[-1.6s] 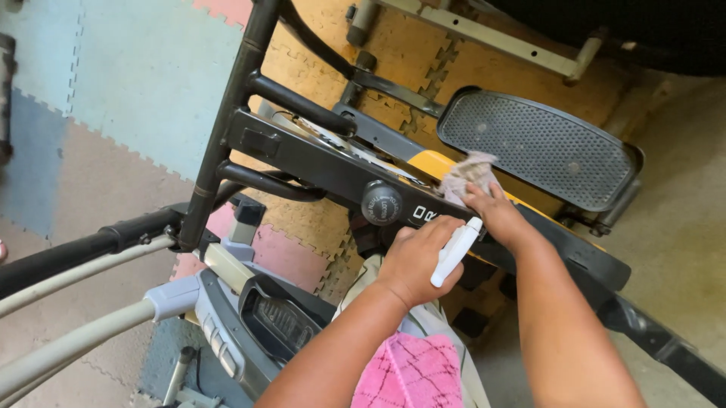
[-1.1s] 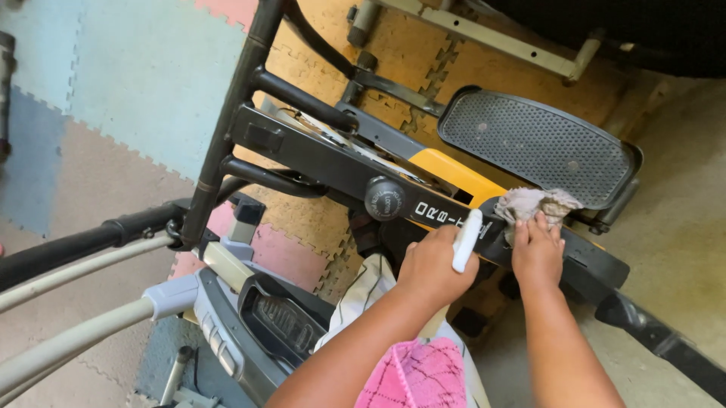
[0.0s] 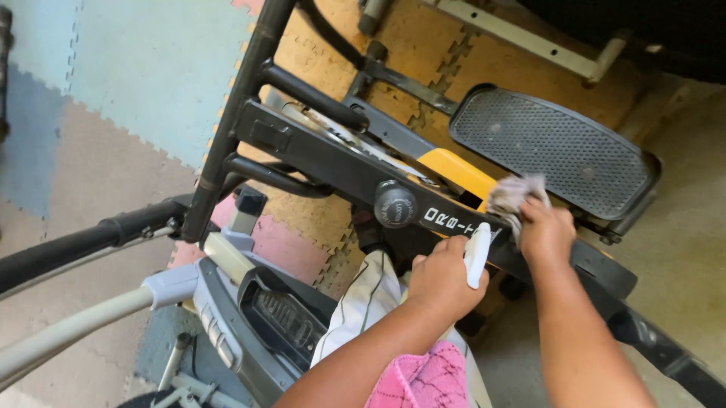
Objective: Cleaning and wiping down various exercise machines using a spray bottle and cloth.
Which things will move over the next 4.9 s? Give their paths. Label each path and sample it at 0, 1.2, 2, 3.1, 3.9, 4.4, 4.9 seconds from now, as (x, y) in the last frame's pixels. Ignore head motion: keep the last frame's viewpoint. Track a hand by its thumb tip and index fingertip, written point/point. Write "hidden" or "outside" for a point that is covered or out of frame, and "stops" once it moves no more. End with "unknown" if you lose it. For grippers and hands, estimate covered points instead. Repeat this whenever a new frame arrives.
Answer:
white spray bottle with yellowish liquid: (472, 264) (383, 254) (338, 240) (395, 280) (490, 332) (527, 355) (561, 321)
grey-beige cleaning cloth: (516, 197) (438, 231) (394, 196) (422, 230) (548, 249) (572, 316) (534, 330)
left hand: (481, 273)/(464, 248) (391, 258)/(373, 231) (341, 240)/(324, 216) (396, 290)/(394, 258) (493, 343)/(497, 301) (525, 373)/(540, 334) (566, 334)/(560, 306)
right hand: (520, 220)/(518, 208) (432, 257)/(422, 240) (413, 231)/(398, 204) (432, 266)/(425, 243) (514, 274)/(547, 247) (562, 330)/(568, 319) (538, 349)/(540, 340)

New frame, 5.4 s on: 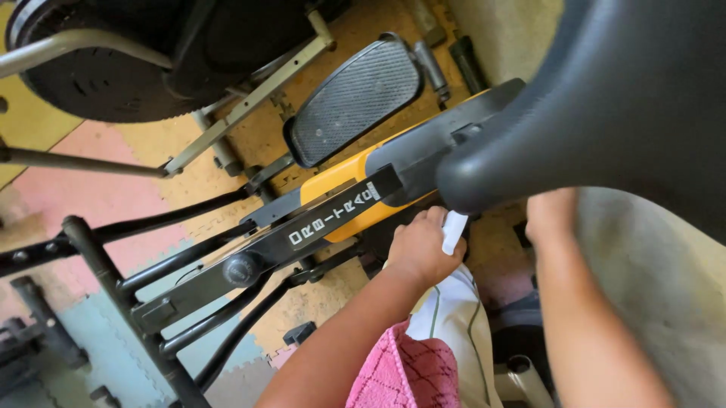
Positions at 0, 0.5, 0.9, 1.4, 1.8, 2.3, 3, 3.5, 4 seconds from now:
white spray bottle with yellowish liquid: (451, 238) (442, 239) (427, 237) (436, 260) (432, 277) outside outside outside outside
grey-beige cleaning cloth: (487, 206) (478, 170) (471, 105) (460, 199) (570, 235) hidden outside (699, 69) (705, 86)
left hand: (458, 241)/(446, 222) (448, 250)/(435, 229) (433, 244)/(422, 216) (444, 275)/(442, 232) (461, 290)/(479, 220) outside/(563, 283) outside/(639, 349) outside outside/(542, 393)
right hand: (549, 159)/(553, 147) (480, 176)/(488, 165) (459, 144)/(464, 117) (476, 223)/(469, 207) (657, 257)/(625, 221) unknown

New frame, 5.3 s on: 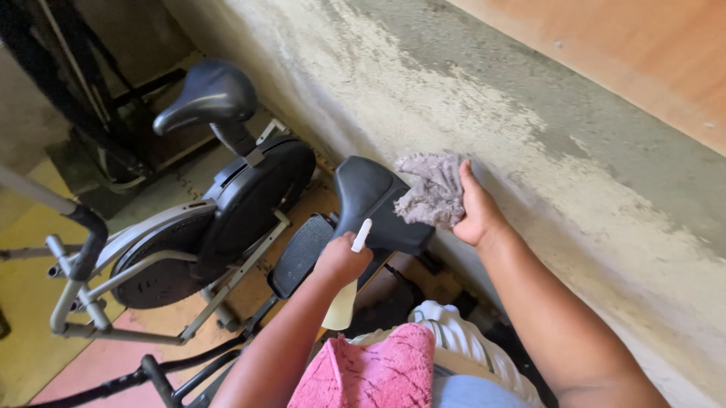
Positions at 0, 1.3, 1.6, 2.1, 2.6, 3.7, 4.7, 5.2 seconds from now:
white spray bottle with yellowish liquid: (353, 258) (321, 300) (316, 304) (313, 300) (307, 314) (311, 303) (304, 307) (300, 305)
grey-beige cleaning cloth: (432, 189) (360, 190) (365, 180) (347, 235) (351, 195) (397, 215) (368, 226) (349, 232)
left hand: (366, 249)/(357, 247) (331, 297)/(326, 290) (326, 299)/(319, 292) (323, 291)/(318, 280) (316, 305)/(309, 288) (320, 299)/(319, 273) (314, 303)/(307, 275) (310, 301)/(304, 270)
right hand: (464, 162)/(435, 170) (350, 207)/(343, 188) (354, 194)/(349, 170) (330, 280)/(323, 270) (336, 228)/(348, 218) (399, 222)/(409, 193) (378, 261)/(349, 249) (340, 284)/(315, 265)

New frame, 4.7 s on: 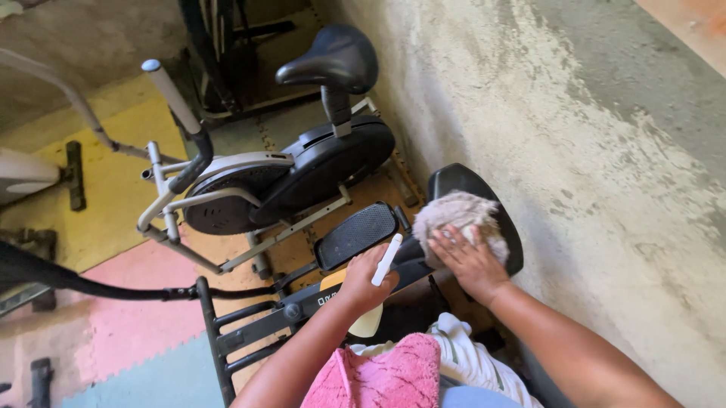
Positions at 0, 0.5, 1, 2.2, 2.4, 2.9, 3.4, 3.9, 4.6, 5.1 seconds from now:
white spray bottle with yellowish liquid: (380, 275) (379, 272) (400, 272) (402, 283) (411, 282) (387, 290) (336, 330) (287, 376) outside outside
grey-beige cleaning cloth: (457, 224) (433, 224) (460, 208) (489, 221) (499, 232) (422, 247) (347, 288) (305, 320) outside outside
left hand: (391, 275)/(392, 248) (389, 272)/(393, 242) (410, 273)/(402, 227) (411, 285)/(413, 249) (421, 284)/(424, 248) (399, 290)/(397, 255) (346, 325)/(329, 295) (299, 370)/(271, 346) outside outside
right hand: (454, 260)/(432, 239) (407, 268)/(391, 243) (441, 240)/(443, 208) (478, 235)/(489, 207) (473, 254)/(479, 226) (413, 264)/(404, 249) (355, 267)/(338, 278) (307, 292)/(300, 311) outside outside

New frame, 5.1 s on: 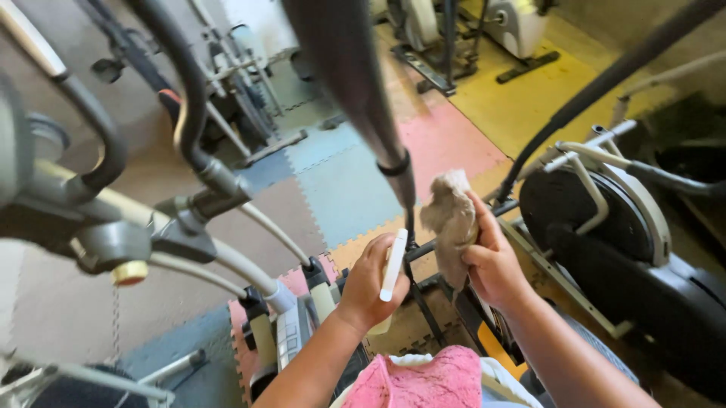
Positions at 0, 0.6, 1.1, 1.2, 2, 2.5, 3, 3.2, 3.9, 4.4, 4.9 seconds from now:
white spray bottle with yellowish liquid: (391, 277) (351, 292) (352, 295) (349, 296) (352, 304) (368, 306) (381, 322) (383, 326) (385, 329) (374, 274) (341, 232)
grey-beige cleaning cloth: (450, 223) (360, 196) (364, 198) (350, 189) (377, 190) (451, 210) (494, 233) (473, 254) (436, 238) (374, 191) (352, 174)
left hand: (399, 272)/(395, 238) (362, 282)/(357, 250) (361, 288)/(351, 248) (362, 289)/(345, 245) (358, 297)/(354, 254) (378, 298)/(374, 256) (392, 312)/(381, 277) (392, 316)/(382, 280) (397, 320)/(386, 281) (384, 262)/(374, 240) (350, 228)/(343, 202)
right hand: (465, 260)/(463, 195) (355, 211)/(358, 171) (370, 208)/(365, 182) (358, 204)/(351, 177) (381, 206)/(375, 193) (488, 197)/(455, 176) (522, 232)/(492, 210) (507, 242)/(479, 222) (437, 280)/(425, 267) (370, 212)/(369, 178) (354, 195)/(352, 170)

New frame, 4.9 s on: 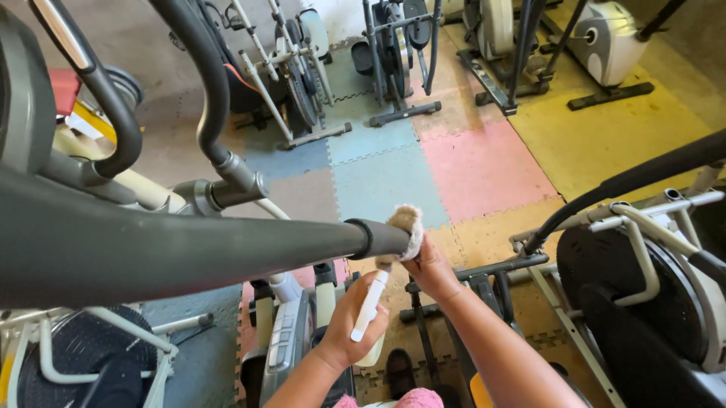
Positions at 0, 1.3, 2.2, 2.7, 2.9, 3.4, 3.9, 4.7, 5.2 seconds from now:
white spray bottle with yellowish liquid: (369, 311) (386, 318) (383, 303) (387, 302) (389, 302) (400, 306) (423, 316) (429, 319) (422, 321)
grey-beige cleaning cloth: (404, 232) (443, 297) (444, 278) (446, 276) (426, 282) (462, 284) (470, 330) (469, 331) (470, 294)
left hand: (380, 309)/(381, 275) (396, 316)/(394, 307) (389, 306)/(394, 289) (391, 305)/(396, 287) (395, 305)/(399, 287) (402, 311)/(408, 292) (425, 322)/(430, 303) (438, 318)/(432, 311) (429, 323)/(429, 309)
right hand: (400, 256)/(405, 228) (441, 317)/(439, 290) (439, 297)/(438, 282) (422, 288)/(437, 273) (428, 304)/(423, 284) (471, 305)/(465, 284) (468, 347)/(465, 318) (471, 351)/(464, 323) (462, 311)/(451, 286)

